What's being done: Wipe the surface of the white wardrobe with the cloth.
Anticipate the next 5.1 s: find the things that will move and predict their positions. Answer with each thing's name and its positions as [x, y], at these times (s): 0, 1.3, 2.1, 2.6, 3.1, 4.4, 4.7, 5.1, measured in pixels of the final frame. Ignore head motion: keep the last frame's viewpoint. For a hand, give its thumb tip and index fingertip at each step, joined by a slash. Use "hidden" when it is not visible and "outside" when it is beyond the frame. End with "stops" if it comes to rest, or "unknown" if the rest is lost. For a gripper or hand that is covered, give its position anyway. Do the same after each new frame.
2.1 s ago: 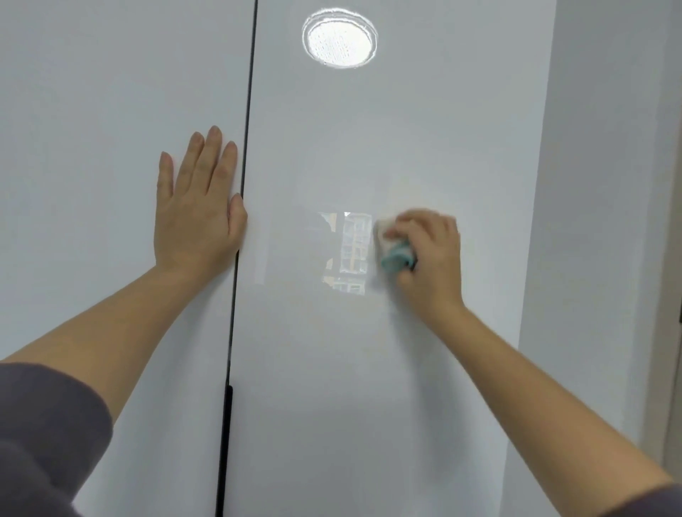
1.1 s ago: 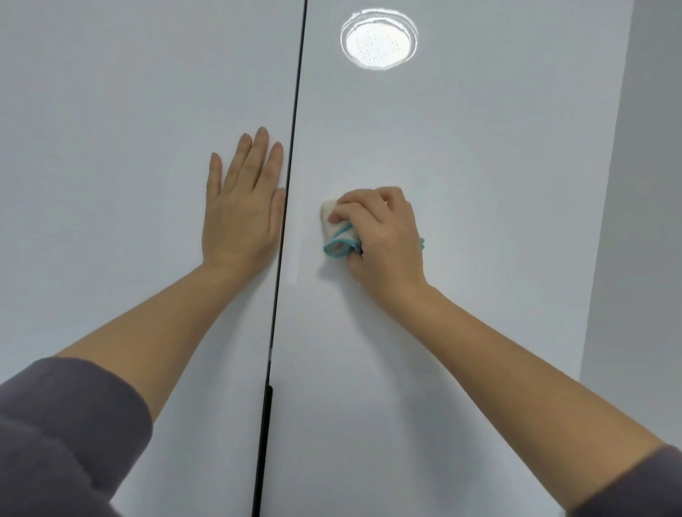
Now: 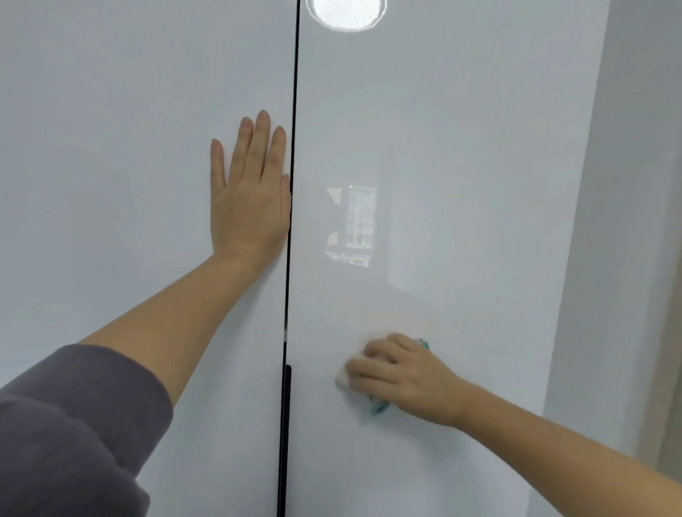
white cloth with teal trim: [371, 378] [518, 316] [502, 391] [441, 270] [362, 329] [320, 394] [316, 432] [319, 403]
left hand: [276, 172]/[272, 128] [392, 230]/[396, 184] [388, 249]/[385, 205] [266, 385]/[262, 372] [289, 404]/[278, 417] [280, 420]/[272, 428] [278, 430]/[279, 435] [275, 427]/[277, 435]
right hand: [370, 360]/[355, 368] [527, 315]/[509, 307] [505, 384]/[492, 381] [447, 278]/[428, 267] [366, 331]/[350, 325] [321, 383]/[306, 380] [318, 414]/[304, 417] [328, 394]/[311, 393]

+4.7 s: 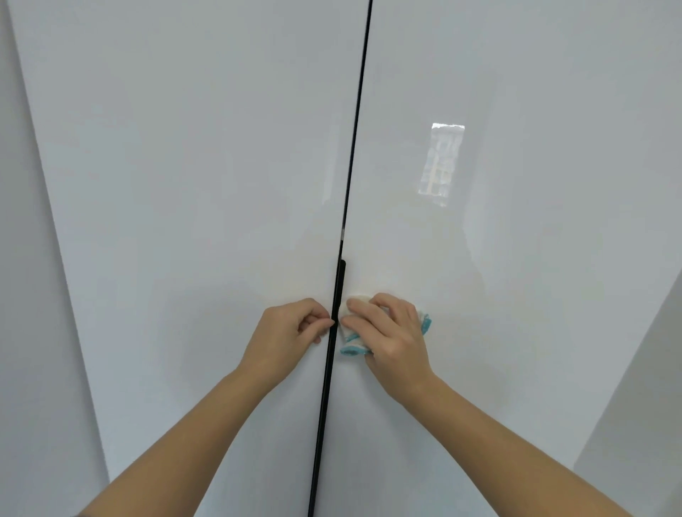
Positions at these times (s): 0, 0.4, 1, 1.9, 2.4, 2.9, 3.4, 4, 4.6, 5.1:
white cloth with teal trim: [362, 328] [368, 303] [355, 410] [372, 327] [453, 317] [429, 434] [535, 362] [578, 332] [560, 411] [558, 414]
left hand: [327, 321]/[327, 325] [324, 318]/[326, 326] [317, 368]/[323, 340] [329, 384]/[324, 347] stops
right hand: [366, 313]/[352, 313] [378, 296]/[361, 293] [363, 396]/[345, 400] [389, 329]/[367, 324] [471, 324]/[446, 314] [437, 422]/[418, 435] [543, 369]/[523, 359] [588, 343]/[571, 331] [569, 416]/[548, 406] [566, 421]/[549, 412]

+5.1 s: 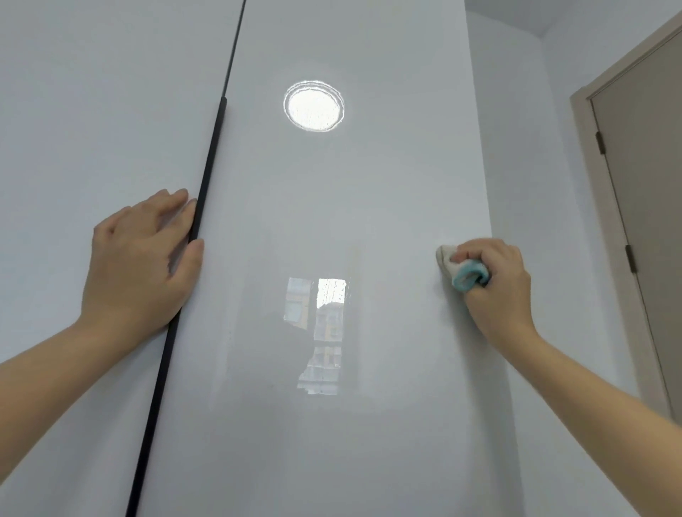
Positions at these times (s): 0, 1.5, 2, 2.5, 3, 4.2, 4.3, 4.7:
white cloth with teal trim: [462, 269] [242, 166] [228, 206] [208, 351] outside outside outside [342, 373]
left hand: [192, 238]/[190, 203] [168, 231]/[187, 204] [158, 232]/[176, 194] [124, 322]/[147, 279] [104, 476]/[131, 411] outside/[132, 446] outside/[132, 445] outside/[132, 444]
right hand: [473, 282]/[453, 262] [258, 173]/[235, 161] [242, 207]/[220, 199] [217, 344]/[192, 339] outside outside outside [360, 382]/[339, 364]

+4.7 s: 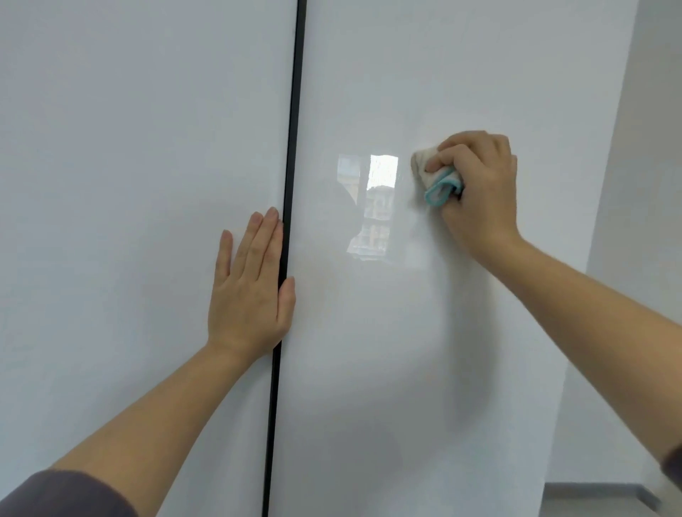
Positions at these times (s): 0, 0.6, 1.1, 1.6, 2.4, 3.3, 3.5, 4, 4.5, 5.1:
white cloth with teal trim: [438, 177] [488, 172] [480, 309] [510, 339] [561, 197] [506, 403] [476, 262] [385, 408] [350, 340] [316, 340]
left hand: [284, 273]/[274, 219] [286, 274]/[274, 219] [286, 274]/[274, 219] [286, 273]/[272, 218] [288, 271]/[272, 215] [287, 272]/[272, 216] [287, 272]/[272, 216] [285, 271]/[274, 216] [285, 270]/[275, 217] [267, 260]/[274, 216]
right hand: [453, 185]/[435, 169] [511, 196]/[490, 166] [485, 315]/[478, 297] [519, 352]/[509, 331] [583, 214]/[563, 192] [511, 419]/[503, 398] [488, 282]/[476, 258] [393, 396]/[381, 395] [353, 333]/[349, 322] [321, 324]/[308, 321]

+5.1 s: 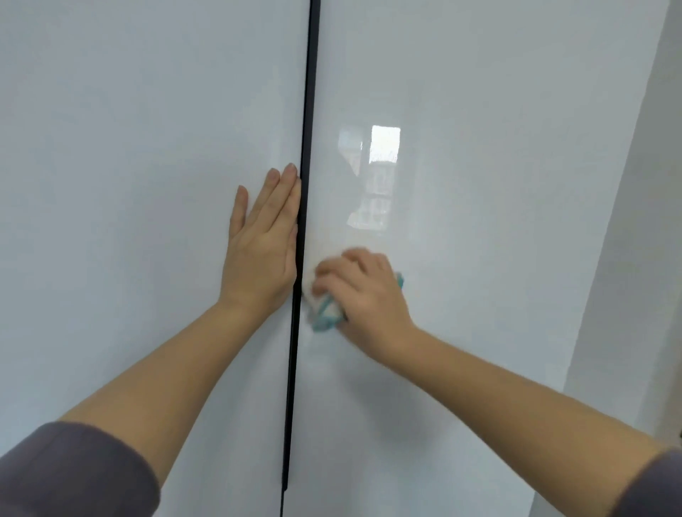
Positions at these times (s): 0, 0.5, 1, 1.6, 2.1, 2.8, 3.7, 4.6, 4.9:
white cloth with teal trim: [332, 301] [340, 224] [353, 251] [372, 261] [386, 334] [430, 427] [473, 485] [564, 236] [605, 200]
left hand: [282, 220]/[289, 174] [277, 219]/[290, 176] [278, 224]/[290, 174] [297, 225]/[292, 176] [296, 225]/[290, 179] [299, 257]/[292, 209] [436, 488]/[435, 462] [545, 258]/[555, 219] [553, 207]/[591, 198]
right hand: [337, 285]/[325, 282] [346, 223]/[334, 215] [363, 247]/[354, 240] [376, 254]/[372, 252] [386, 318]/[379, 325] [417, 417]/[426, 395] [493, 500]/[492, 483] [575, 481]/[587, 457] [590, 463]/[597, 444]

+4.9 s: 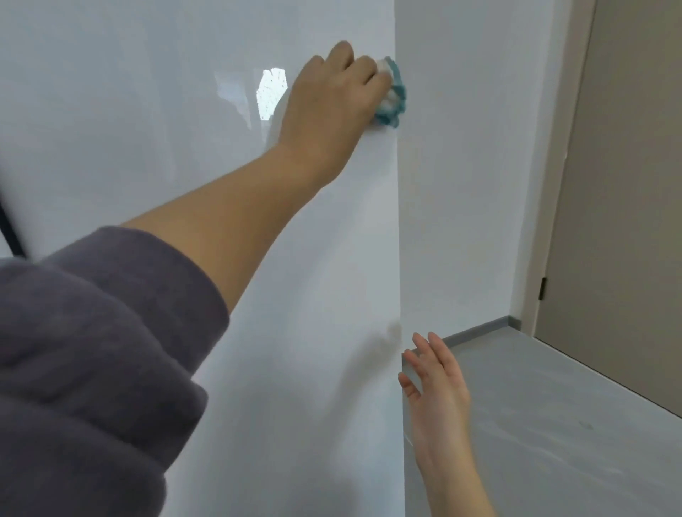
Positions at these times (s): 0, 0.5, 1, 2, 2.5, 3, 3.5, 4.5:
white cloth with teal trim: [384, 94] [399, 195] [397, 331] [357, 359] [359, 378] [317, 275] [293, 421] [304, 281]
left hand: [340, 111]/[370, 93] [390, 196]/[399, 192] [385, 333]/[401, 327] [343, 353]/[346, 357] [350, 382]/[359, 375] [290, 269]/[316, 265] [289, 416]/[292, 416] [274, 286]/[300, 277]
right hand: [418, 352]/[426, 334] [444, 354]/[444, 336] [440, 381]/[423, 367] [431, 370]/[402, 359] [430, 361]/[401, 349] [424, 358]/[400, 346] [404, 364]/[404, 344] [412, 359]/[396, 349]

